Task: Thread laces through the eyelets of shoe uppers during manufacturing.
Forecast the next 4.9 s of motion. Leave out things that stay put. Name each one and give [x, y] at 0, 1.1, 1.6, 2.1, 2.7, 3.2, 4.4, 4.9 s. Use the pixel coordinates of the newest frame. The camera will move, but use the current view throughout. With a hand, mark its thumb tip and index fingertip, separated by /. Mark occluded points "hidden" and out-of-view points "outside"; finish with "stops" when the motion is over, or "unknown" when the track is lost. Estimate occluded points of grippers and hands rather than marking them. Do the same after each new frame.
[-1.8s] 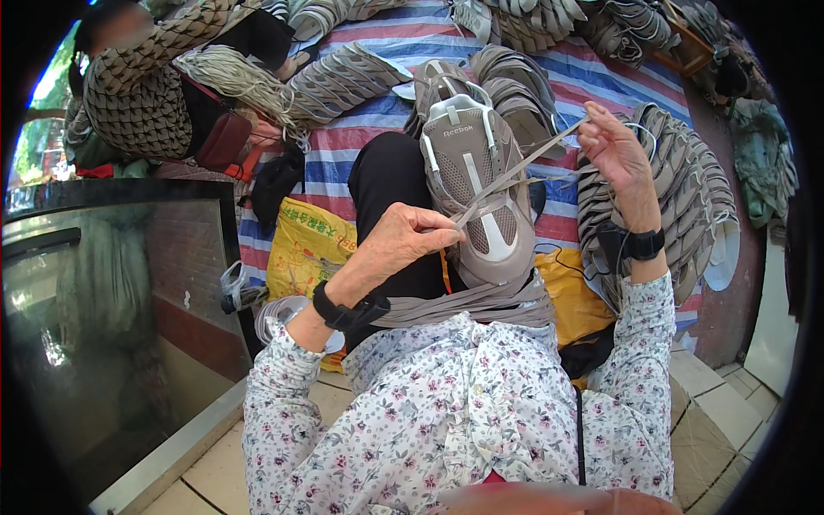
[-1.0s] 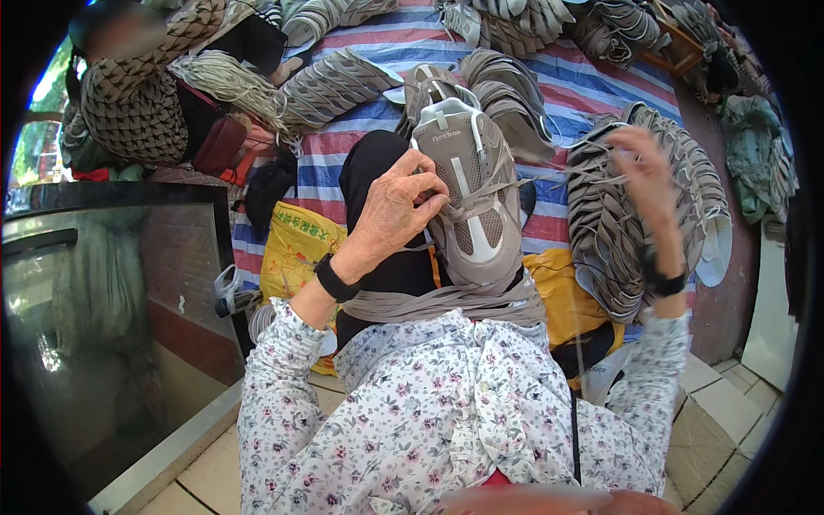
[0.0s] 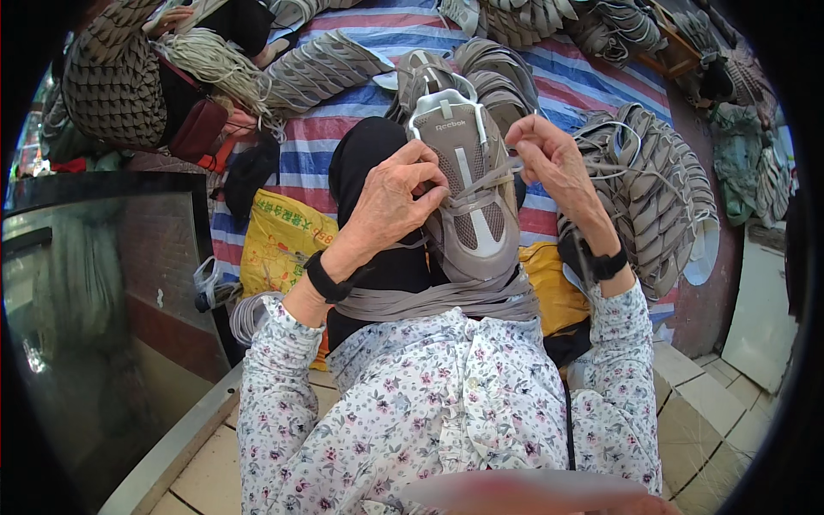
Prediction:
gray shoelace: [474, 193] [480, 191] [472, 195] [490, 258] [468, 146] [464, 185] [464, 188] [456, 198]
left hand: [444, 189]/[442, 183] [279, 103]/[299, 86] [107, 273]/[107, 260] [78, 322]/[77, 314] [193, 169]/[204, 155] [429, 192]/[428, 202] [440, 187]/[425, 195] [435, 197]/[436, 204]
right hand: [517, 146]/[510, 141] [579, 189]/[576, 189] [687, 177]/[685, 188] [756, 245]/[754, 253] [769, 307]/[765, 306] [713, 291]/[714, 281] [499, 166]/[499, 163] [465, 180]/[460, 178]

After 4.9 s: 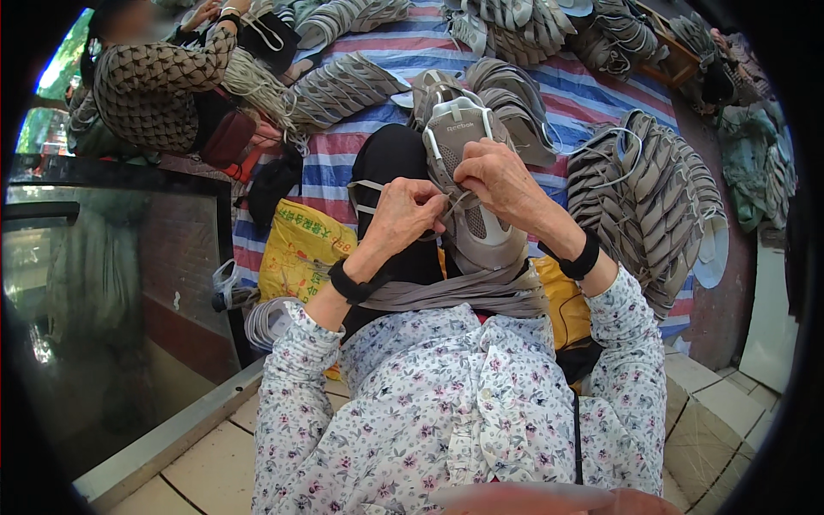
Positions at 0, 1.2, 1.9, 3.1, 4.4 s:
gray shoelace: [461, 198] [498, 187] [489, 200] [492, 188] [470, 195]
left hand: [442, 198]/[443, 206] [480, 166]/[486, 160] [481, 178]/[486, 169] [471, 172]/[472, 168] [252, 205]/[251, 203]
right hand: [468, 180]/[464, 179] [597, 156]/[591, 164] [501, 185]/[500, 189] [554, 152]/[552, 151] [494, 197]/[500, 187]

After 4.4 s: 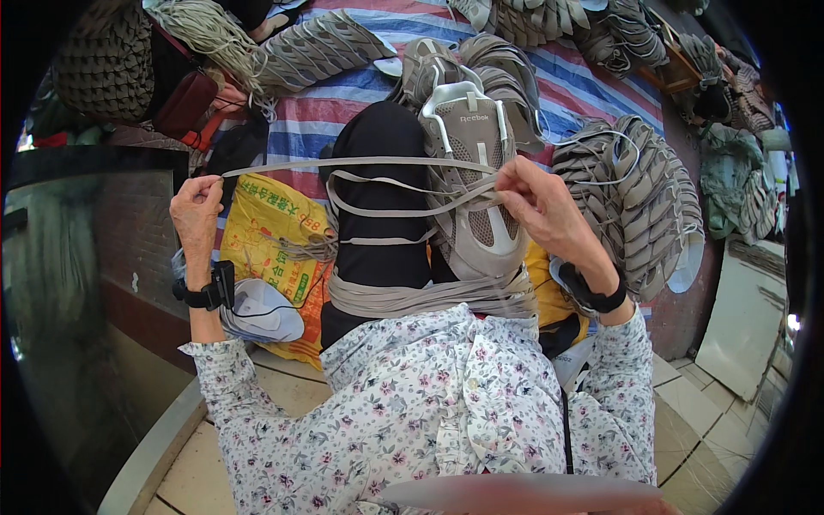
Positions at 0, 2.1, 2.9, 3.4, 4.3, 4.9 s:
gray shoelace: [474, 189] [484, 186] [482, 181] [483, 183] [482, 177] [508, 219]
left hand: [218, 181]/[217, 178] [435, 196]/[431, 204] [446, 177]/[455, 160] [456, 178]/[452, 169] [194, 188]/[204, 172] [34, 322]/[30, 301]
right hand: [501, 198]/[509, 188] [538, 128]/[535, 128] [604, 112]/[600, 96] [507, 172]/[511, 164] [573, 175]/[572, 171] [695, 176]/[692, 162]

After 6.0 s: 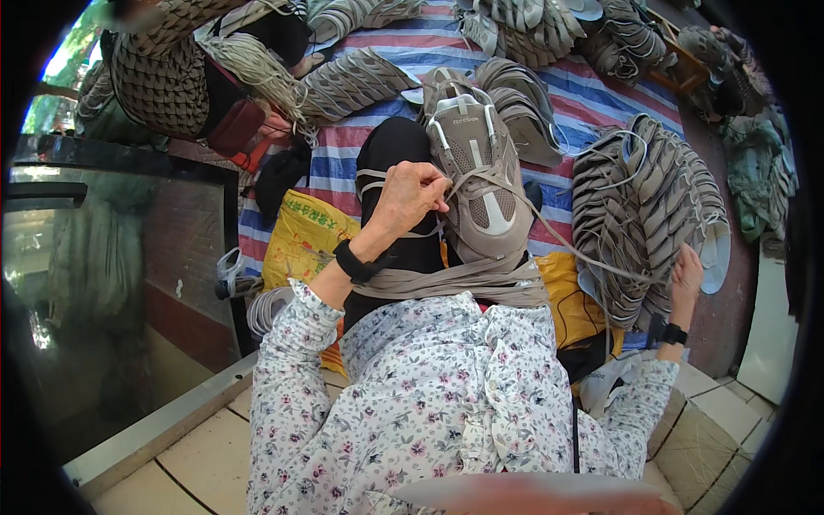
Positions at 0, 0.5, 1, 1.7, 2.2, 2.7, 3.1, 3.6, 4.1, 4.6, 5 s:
gray shoelace: [476, 175] [480, 175] [483, 177] [484, 179] [472, 183] [466, 191] [484, 171] [495, 182] [454, 180] [474, 161] [475, 168]
left hand: [448, 181]/[446, 188] [453, 175]/[446, 185] [453, 175]/[440, 179] [459, 171]/[454, 179] [457, 174]/[454, 183] [453, 172]/[450, 184] [461, 138]/[465, 135] [502, 152]/[500, 173] [280, 156]/[293, 156] [154, 203]/[161, 197] [352, 166]/[356, 148]
right hand: [684, 245]/[682, 243] [529, 158]/[529, 161] [512, 155]/[511, 159] [501, 154]/[498, 147] [472, 152]/[476, 150] [474, 175]/[472, 166] [517, 135]/[526, 129] [537, 120]/[538, 120] [478, 182]/[468, 174] [615, 81]/[607, 77] [504, 179]/[504, 168]

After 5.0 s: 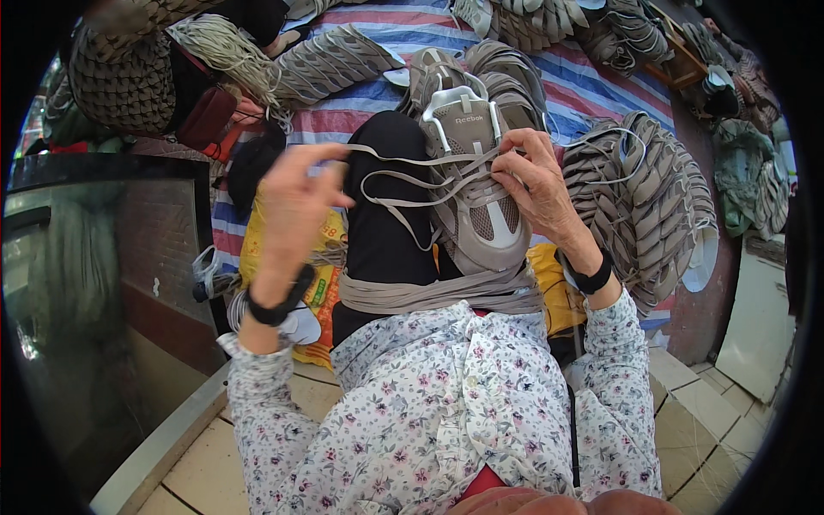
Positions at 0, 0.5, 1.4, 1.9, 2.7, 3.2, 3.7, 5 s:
gray shoelace: [469, 167] [473, 166] [471, 167] [472, 163] [477, 164] [479, 164] [492, 158] [473, 163]
left hand: [336, 167]/[340, 145] [412, 160]/[413, 153] [441, 191]/[435, 208] [435, 173]/[440, 161] [454, 174]/[434, 186] [441, 120]/[449, 123] [475, 161]/[476, 152] [210, 201]/[220, 191]
right hand: [499, 180]/[500, 169] [501, 166]/[507, 157] [499, 146]/[498, 149] [672, 91]/[666, 83] [506, 163]/[499, 147] [573, 134]/[554, 136] [712, 168]/[702, 162] [542, 148]/[539, 144]

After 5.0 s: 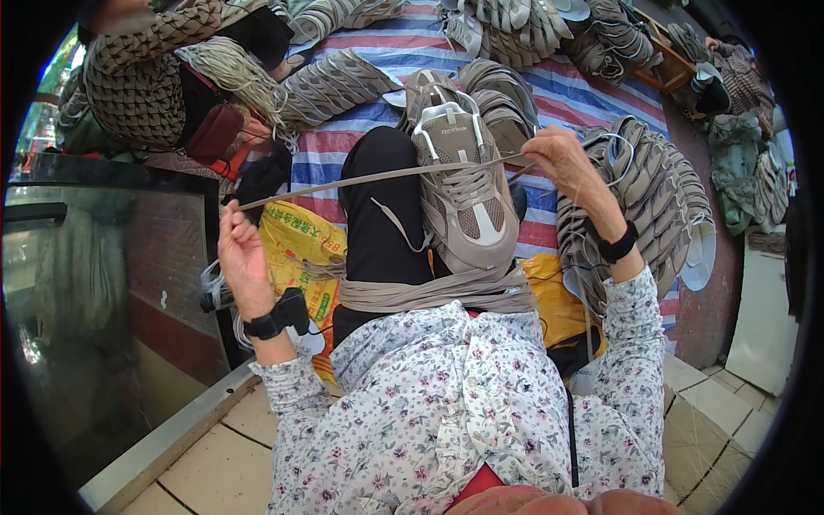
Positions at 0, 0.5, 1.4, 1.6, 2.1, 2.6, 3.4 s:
gray shoelace: [465, 171] [464, 179] [450, 159] [457, 166] [457, 170] [460, 173] [464, 175]
left hand: [221, 209]/[231, 201] [108, 345]/[105, 324] [289, 171]/[297, 155] [415, 152]/[418, 156] [413, 157]/[407, 159] [418, 172]/[413, 177] [421, 177]/[415, 181]
right hand: [530, 155]/[527, 152] [615, 118]/[607, 107] [691, 191]/[686, 187] [697, 222]/[694, 221] [647, 219]/[645, 217] [555, 171]/[552, 171] [498, 149]/[500, 152]

